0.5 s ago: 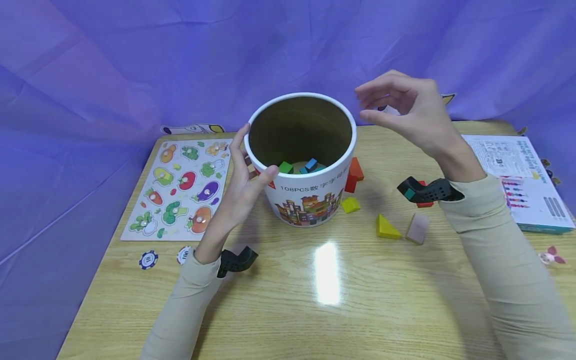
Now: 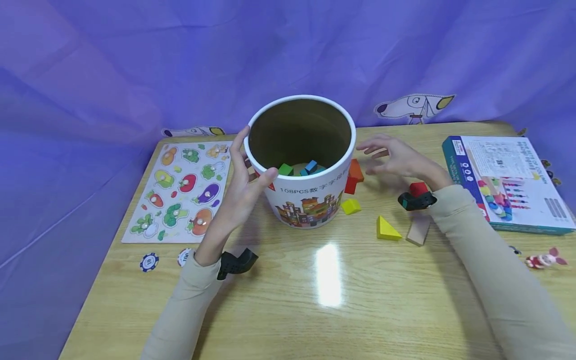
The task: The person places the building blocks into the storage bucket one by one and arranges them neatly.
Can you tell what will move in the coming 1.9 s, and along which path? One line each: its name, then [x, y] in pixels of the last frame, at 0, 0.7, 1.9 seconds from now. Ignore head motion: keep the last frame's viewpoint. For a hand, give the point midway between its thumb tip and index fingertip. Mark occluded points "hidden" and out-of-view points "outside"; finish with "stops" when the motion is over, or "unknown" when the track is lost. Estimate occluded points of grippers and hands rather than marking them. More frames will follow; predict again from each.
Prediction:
orange block: [356, 170] [362, 175] [375, 101]
right hand: [360, 160] [357, 177] [371, 106]

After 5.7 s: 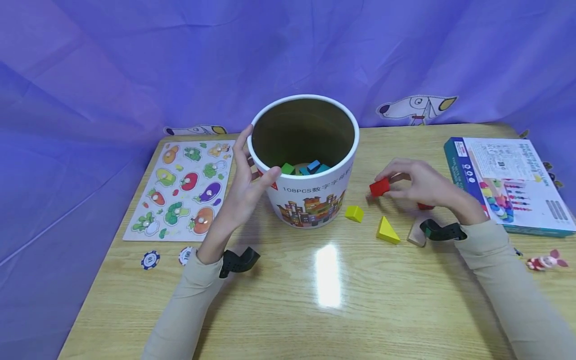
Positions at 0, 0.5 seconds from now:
short red block: [380, 187] [377, 125]
right hand: [379, 187] [379, 130]

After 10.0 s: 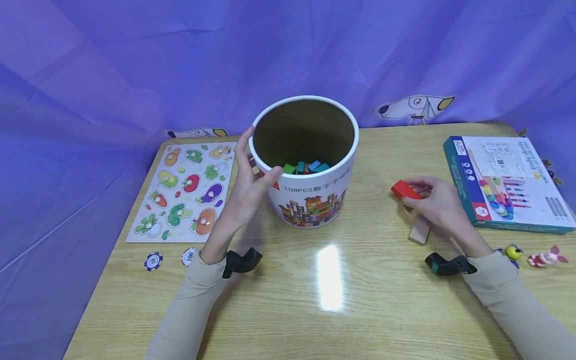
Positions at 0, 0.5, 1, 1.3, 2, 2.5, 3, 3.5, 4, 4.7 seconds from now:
long red block: [406, 192] [392, 131] [311, 132] [313, 129] hidden hidden hidden hidden hidden hidden
plain wooden block: [419, 231] [419, 231] [419, 231] [419, 231] [419, 231] [420, 228] [411, 224] [382, 138] [313, 118] hidden
right hand: [401, 189] [386, 133] [306, 133] [308, 131] [391, 179] [415, 224] [404, 221] [377, 144] [310, 122] [338, 124]

